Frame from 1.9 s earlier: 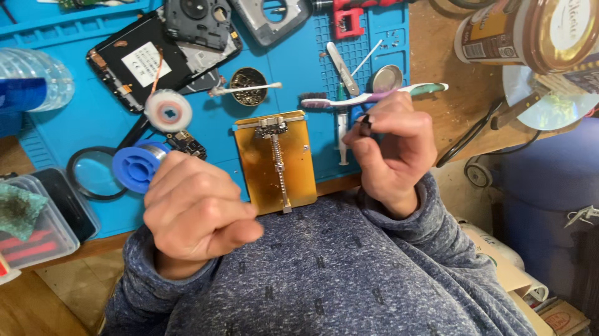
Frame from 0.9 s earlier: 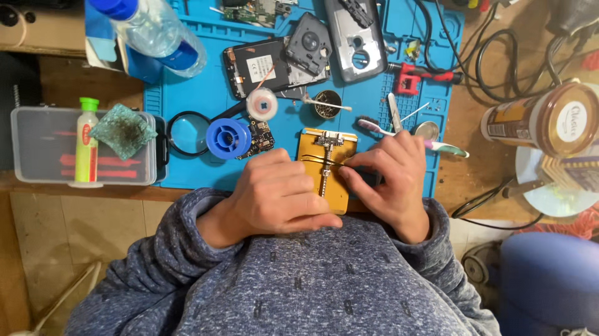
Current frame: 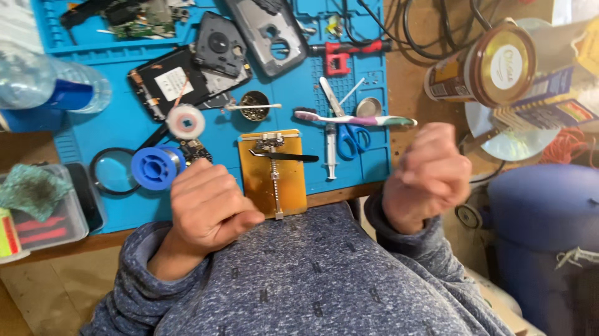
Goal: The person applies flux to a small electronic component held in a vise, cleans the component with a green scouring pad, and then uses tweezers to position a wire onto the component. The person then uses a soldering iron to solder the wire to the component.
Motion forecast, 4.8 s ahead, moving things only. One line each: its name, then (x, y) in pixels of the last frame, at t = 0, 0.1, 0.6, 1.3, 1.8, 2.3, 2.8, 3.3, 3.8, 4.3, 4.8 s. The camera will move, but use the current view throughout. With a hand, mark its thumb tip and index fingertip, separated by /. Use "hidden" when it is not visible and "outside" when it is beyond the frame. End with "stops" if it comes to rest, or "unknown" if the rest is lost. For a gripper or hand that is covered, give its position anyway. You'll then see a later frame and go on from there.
flux syringe tube with green and red label: (6, 233) (6, 233) (6, 233) (6, 233) (6, 233) (6, 233) outside (204, 232) (219, 228) (206, 223) (236, 193)
small green cap: outside outside outside outside outside outside outside (262, 217) (272, 215) (292, 208) (365, 160)
left hand: (264, 218)/(252, 214) (260, 215)/(233, 215) (257, 211)/(264, 204) (290, 202)/(282, 195) (269, 232)/(266, 217) outside (10, 218)/outside (220, 223)/(214, 215) (235, 230)/(223, 211) (212, 234)/(213, 214) (238, 197)/(233, 186)
right hand: (440, 188)/(408, 183) (507, 214)/(439, 193) (494, 225)/(445, 208) (437, 224)/(403, 211) (306, 195)/(324, 192) (273, 213)/(291, 204) (263, 220)/(287, 208) (271, 237)/(267, 199) (264, 232)/(268, 206) (287, 216)/(295, 204) (357, 168)/(375, 161)

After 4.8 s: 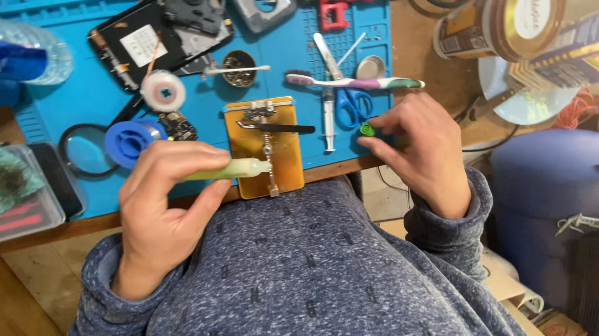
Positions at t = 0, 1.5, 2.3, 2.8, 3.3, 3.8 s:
black curved tweezers: (278, 128) (331, 166) hidden hidden hidden hidden
flux syringe tube with green and red label: (223, 170) (177, 188) (217, 201) (230, 196) stops
small green cap: (367, 130) hidden (335, 146) stops
left hand: (226, 175)/(219, 162) (199, 200)/(178, 171) (245, 214)/(219, 189) (256, 211)/(236, 180) (258, 213)/(239, 180) (260, 214)/(241, 180)
right hand: (359, 139)/(379, 129) (313, 173)/(329, 159) (283, 188)/(283, 182) (289, 184)/(289, 180) stops

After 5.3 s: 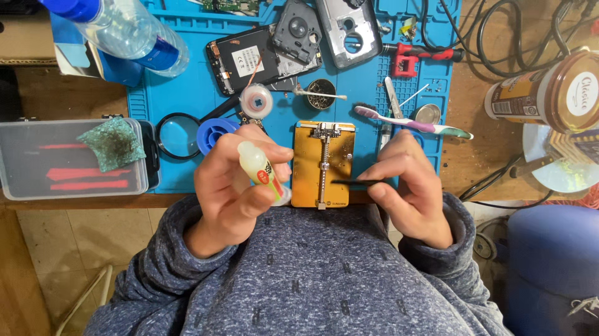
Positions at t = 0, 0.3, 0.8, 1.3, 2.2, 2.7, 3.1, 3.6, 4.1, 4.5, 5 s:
black curved tweezers: (367, 180) (389, 175) (433, 164) (408, 174) (403, 176) (400, 176) (422, 158) (398, 156) (388, 160) (384, 156) (383, 162)
flux syringe tube with green and red label: (262, 174) (266, 166) (292, 176) (308, 189) (309, 189) (309, 187) (301, 177) (327, 173) stops
left hand: (268, 191)/(279, 159) (269, 182)/(288, 159) (298, 191)/(311, 166) (324, 200)/(322, 171) (322, 198)/(321, 170) (322, 197)/(321, 169) (319, 186)/(311, 161) (340, 173)/(336, 162) (342, 171)/(335, 159) (342, 176)/(336, 161) (341, 179)/(335, 162)
right hand: (375, 187)/(363, 178) (392, 172)/(391, 163) (426, 168)/(434, 159) (402, 178)/(405, 171) (398, 180)/(404, 173) (394, 180)/(400, 172) (410, 162)/(416, 156) (381, 152)/(385, 151) (369, 156)/(374, 157) (366, 154)/(371, 151) (364, 162)/(367, 156)

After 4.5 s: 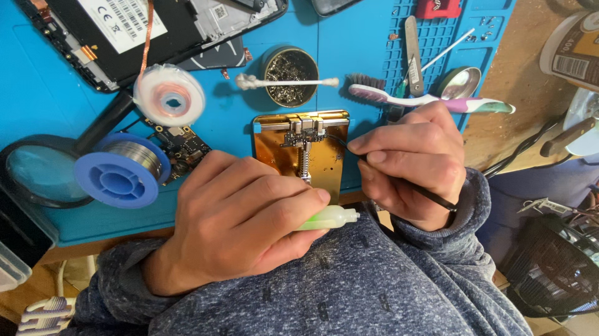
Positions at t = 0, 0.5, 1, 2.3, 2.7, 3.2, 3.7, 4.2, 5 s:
black curved tweezers: (395, 174) (391, 178) (388, 181) (419, 169) (424, 173) (398, 170) (392, 175) (390, 177) (425, 173)
right hand: (368, 166)/(374, 163) (364, 176)/(368, 165) (360, 178)/(364, 163) (399, 168)/(427, 162) (402, 168)/(424, 162) (368, 166)/(374, 160) (364, 167)/(380, 163) (363, 173)/(370, 163) (393, 163)/(414, 163)

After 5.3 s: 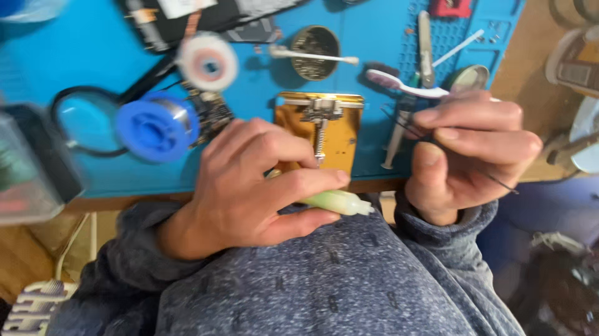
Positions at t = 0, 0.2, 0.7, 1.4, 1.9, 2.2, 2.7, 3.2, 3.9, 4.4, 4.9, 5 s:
black curved tweezers: (454, 152) (485, 170) (512, 237) (461, 236) (417, 242) (404, 257) (401, 313) (357, 294) (339, 293) (357, 332) outside outside
flux syringe tube with green and red label: (323, 199) (313, 213) (259, 188) (243, 171) stops
green scouring pad: hidden outside outside outside outside outside (181, 282) (233, 285) (232, 265) (245, 327) outside outside
left hand: (339, 217)/(344, 175) (326, 230)/(328, 181) (258, 171)/(261, 164) (232, 210)/(182, 152) outside outside (188, 291)/(168, 274) (230, 284)/(213, 259) (231, 267)/(220, 246) outside/(235, 313) outside/(242, 296) outside/(238, 298)
right hand: (431, 146)/(458, 139) (467, 162)/(492, 154) (492, 238)/(513, 215) (445, 240)/(467, 228) (388, 237)/(414, 223) (377, 256)/(404, 243) (377, 315)/(390, 295) (330, 294)/(342, 279) (308, 284)/(323, 288) (333, 317)/(340, 332) outside outside

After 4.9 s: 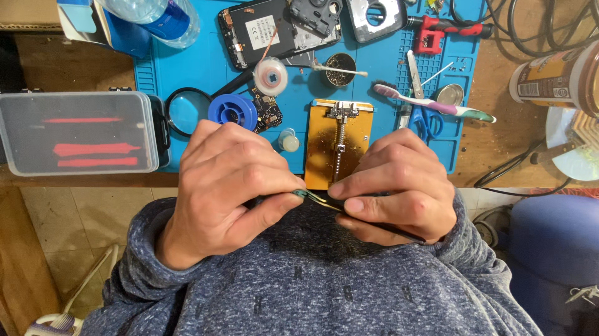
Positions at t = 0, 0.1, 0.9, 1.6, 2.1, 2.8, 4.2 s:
black curved tweezers: (365, 217) (364, 217) (367, 203) (369, 191) (374, 189) (372, 181) (385, 169)
green scouring pad: (299, 193) (298, 192) (296, 175) (283, 189) (286, 185) (291, 182) (301, 166)
left hand: (300, 197)/(297, 186) (299, 196)/(294, 189) (295, 190)/(298, 168) (286, 190)/(287, 177) (297, 184)/(283, 175) (302, 182)/(283, 176) (298, 169)/(290, 153)
right hand: (339, 223)/(354, 209) (340, 220)/(354, 209) (349, 204)/(368, 193) (348, 194)/(360, 189) (355, 191)/(370, 184) (355, 188)/(369, 174) (366, 171)/(388, 163)

